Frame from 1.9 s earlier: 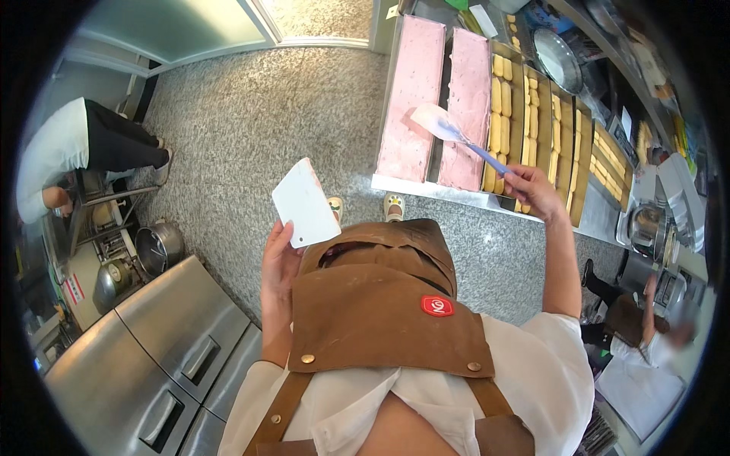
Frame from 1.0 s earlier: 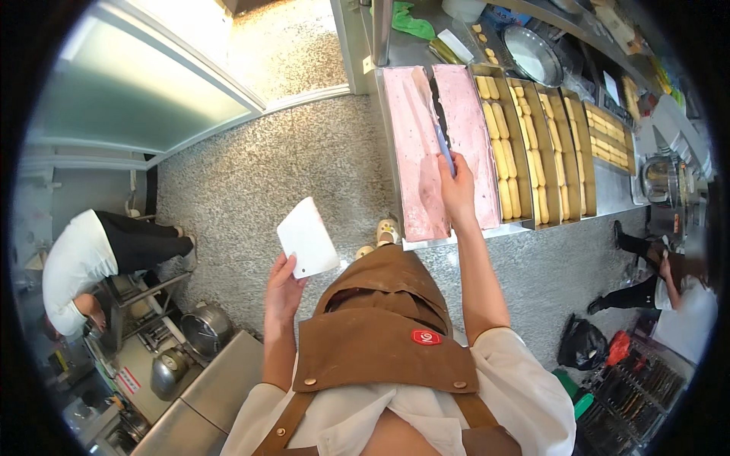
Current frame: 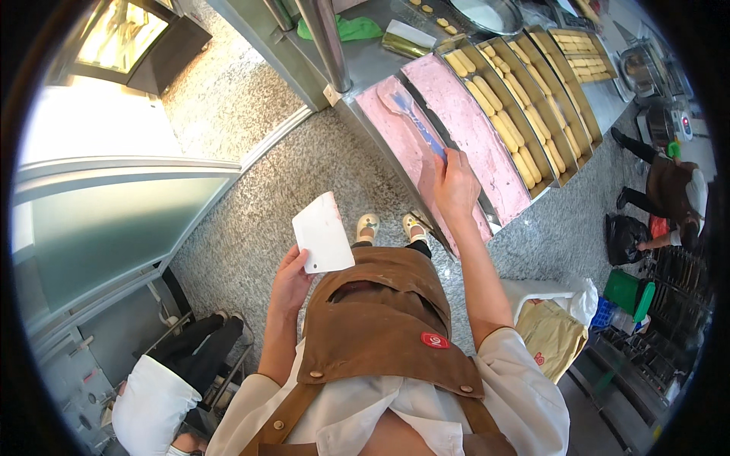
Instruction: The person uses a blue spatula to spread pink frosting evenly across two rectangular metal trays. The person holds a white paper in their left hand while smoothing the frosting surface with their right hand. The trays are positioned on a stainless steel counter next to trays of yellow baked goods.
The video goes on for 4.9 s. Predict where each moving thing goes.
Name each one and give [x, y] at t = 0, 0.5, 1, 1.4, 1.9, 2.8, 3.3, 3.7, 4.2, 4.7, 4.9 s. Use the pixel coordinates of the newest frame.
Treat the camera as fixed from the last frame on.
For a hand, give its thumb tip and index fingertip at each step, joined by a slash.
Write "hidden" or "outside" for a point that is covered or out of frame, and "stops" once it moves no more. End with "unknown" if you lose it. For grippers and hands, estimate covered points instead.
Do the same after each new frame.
blue-handled silicone spatula: [417, 125] [423, 138] [459, 197] [480, 249] [491, 267] [431, 223] [446, 205] [452, 194] [444, 184] [430, 160] [424, 147]
white plastic dough scraper: [323, 234] [321, 223] [326, 215] [346, 202] [388, 169] [396, 126] [370, 123] [361, 122] [358, 124] [349, 125] [346, 123]
left hand: [302, 252]/[311, 239] [297, 239]/[309, 229] [303, 227]/[313, 218] [323, 211]/[333, 203] [365, 173]/[378, 171] [378, 98]/[393, 112] [356, 86]/[371, 102] [348, 86]/[366, 107] [345, 88]/[363, 111] [339, 88]/[358, 109] [335, 87]/[354, 111]
right hand: [440, 158]/[447, 153] [447, 177]/[456, 176] [481, 241]/[486, 237] [497, 291]/[500, 289] [480, 313]/[480, 309] [405, 212]/[398, 206] [434, 185]/[426, 178] [443, 175]/[435, 169] [433, 156]/[426, 151] [414, 127]/[406, 127] [393, 126]/[394, 117]

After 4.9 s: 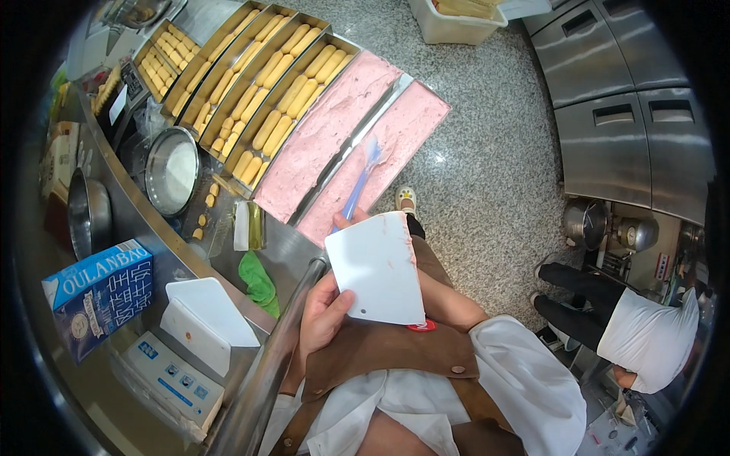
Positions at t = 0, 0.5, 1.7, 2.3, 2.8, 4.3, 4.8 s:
blue-handled silicone spatula: [360, 182] [347, 218] [410, 154] [402, 151] [378, 182] [371, 233] [372, 238]
white plastic dough scraper: [375, 270] [382, 281] [389, 289] [384, 290] [381, 290] [415, 298] [416, 301]
left hand: [347, 294]/[358, 265] [354, 304]/[365, 277] [362, 312]/[370, 286] unknown
right hand: [353, 219]/[341, 219] [349, 270]/[341, 250] [394, 170]/[392, 178] [383, 163]/[380, 172] [356, 204]/[354, 207] [409, 241]/[406, 245] [404, 257]/[403, 262]

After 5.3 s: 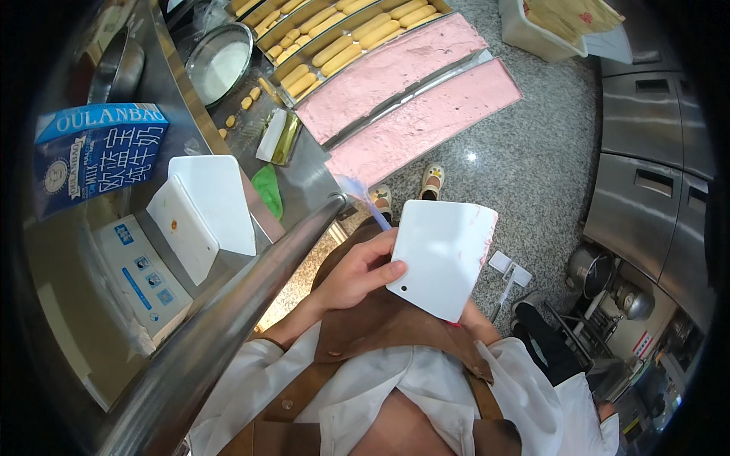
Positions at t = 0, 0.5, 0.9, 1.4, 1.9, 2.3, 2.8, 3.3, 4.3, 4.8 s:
blue-handled silicone spatula: [373, 211] [364, 211] [472, 166] [509, 139] [548, 155] [505, 130] [557, 134] [550, 95] [508, 80] [505, 83]
white plastic dough scraper: [441, 258] [445, 249] [439, 244] [414, 204] [421, 179] [431, 163] [425, 150] [402, 147] [511, 186] [551, 164]
left hand: [405, 266]/[422, 249] [406, 259]/[423, 241] [402, 253]/[418, 230] [380, 217]/[394, 200] [387, 195]/[400, 179] [401, 179]/[408, 161] [397, 168]/[400, 150] [384, 172]/[383, 157] [528, 212]/[510, 204] [571, 183]/[555, 178]
right hand: [434, 230]/[429, 236] [429, 223]/[424, 230] [475, 199]/[464, 207] [519, 164]/[505, 176] [558, 184]/[543, 197] [516, 157]/[514, 163] [568, 164]/[567, 169] [581, 114]/[581, 117] [535, 64]/[532, 64] [530, 63]/[534, 66]

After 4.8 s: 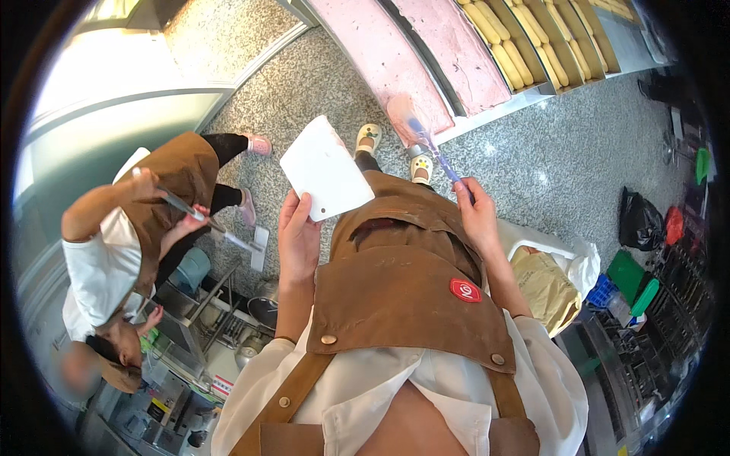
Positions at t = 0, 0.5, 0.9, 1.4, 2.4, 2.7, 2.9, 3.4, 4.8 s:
blue-handled silicone spatula: [432, 149] [430, 151] [430, 152] [430, 150] [471, 134] [484, 119] [445, 85] [374, 5] [358, 5]
white plastic dough scraper: [325, 170] [328, 175] [326, 177] [326, 179] [328, 179] [328, 179] [327, 179] [308, 181] [298, 177]
left hand: [303, 195]/[311, 178] [307, 200]/[314, 182] [304, 202]/[311, 184] [305, 203]/[312, 185] [306, 204]/[315, 186] [307, 204]/[316, 189] [307, 204]/[316, 189] [291, 206]/[298, 191] [283, 202]/[289, 188]
right hand: [459, 185]/[457, 193] [454, 190]/[451, 198] [450, 193]/[447, 199] [451, 192]/[448, 198] [491, 177]/[490, 182] [502, 169]/[499, 163] [482, 132]/[480, 118] [405, 36]/[411, 29] [384, 31]/[394, 25]

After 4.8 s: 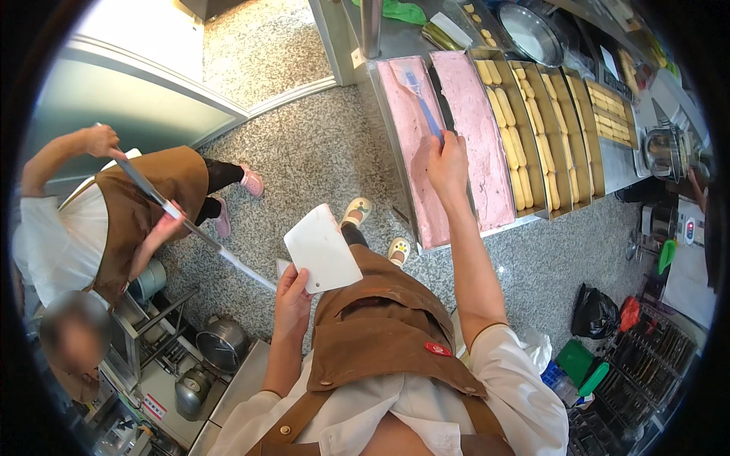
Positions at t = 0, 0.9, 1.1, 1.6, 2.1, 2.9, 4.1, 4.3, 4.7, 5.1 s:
blue-handled silicone spatula: [421, 103] [418, 132] [425, 160] [443, 233] [457, 265] [481, 249] [472, 217] [470, 219] [473, 220] [484, 214]
white plastic dough scraper: [322, 250] [324, 252] [325, 252] [337, 260] [355, 280] [347, 268] [429, 329] [430, 330] [433, 331] [436, 329]
left hand: [302, 269]/[309, 256] [303, 271]/[311, 259] [305, 272]/[310, 256] [316, 282]/[323, 264] [334, 302]/[340, 284] [328, 291]/[332, 272] [431, 353]/[425, 340] [432, 355]/[427, 342] [436, 354]/[430, 341] [440, 354]/[433, 340]
right hand: [434, 138]/[442, 133] [433, 168]/[440, 162] [441, 201]/[447, 192] [459, 273]/[462, 263] [475, 303]/[477, 292] [512, 281]/[510, 271] [515, 213]/[505, 204] [514, 212]/[505, 205] [515, 211]/[503, 205] [527, 205]/[520, 199]

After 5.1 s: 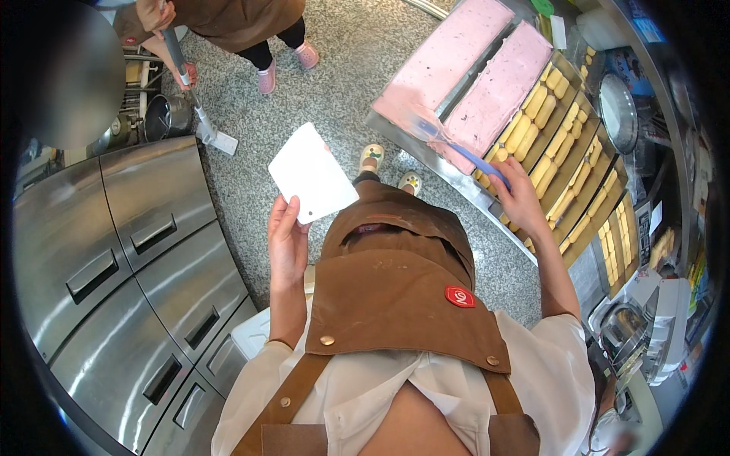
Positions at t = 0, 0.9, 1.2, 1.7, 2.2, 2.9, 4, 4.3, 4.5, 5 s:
blue-handled silicone spatula: [449, 144] [491, 140] [482, 132] [449, 139] [445, 143] [469, 161] [571, 193] [561, 301] [564, 292] [577, 296]
white plastic dough scraper: [311, 174] [314, 166] [308, 165] [307, 158] [314, 148] [315, 143] [388, 105] [559, 153] [592, 183] [621, 224]
left hand: [291, 198]/[299, 184] [291, 189]/[301, 176] [286, 189]/[295, 174] [285, 180]/[295, 165] [289, 171]/[299, 154] [290, 163]/[303, 149] [359, 116]/[372, 107] [534, 158]/[525, 166] [572, 198]/[569, 205] [608, 228]/[596, 228]
right hand: [494, 176]/[491, 168] [532, 183]/[533, 174] [527, 164]/[530, 160] [503, 171]/[508, 164] [499, 191]/[503, 176] [531, 200]/[515, 170] [545, 238]/[539, 235] [527, 310]/[519, 303] [533, 307]/[525, 300] [558, 332]/[554, 326]

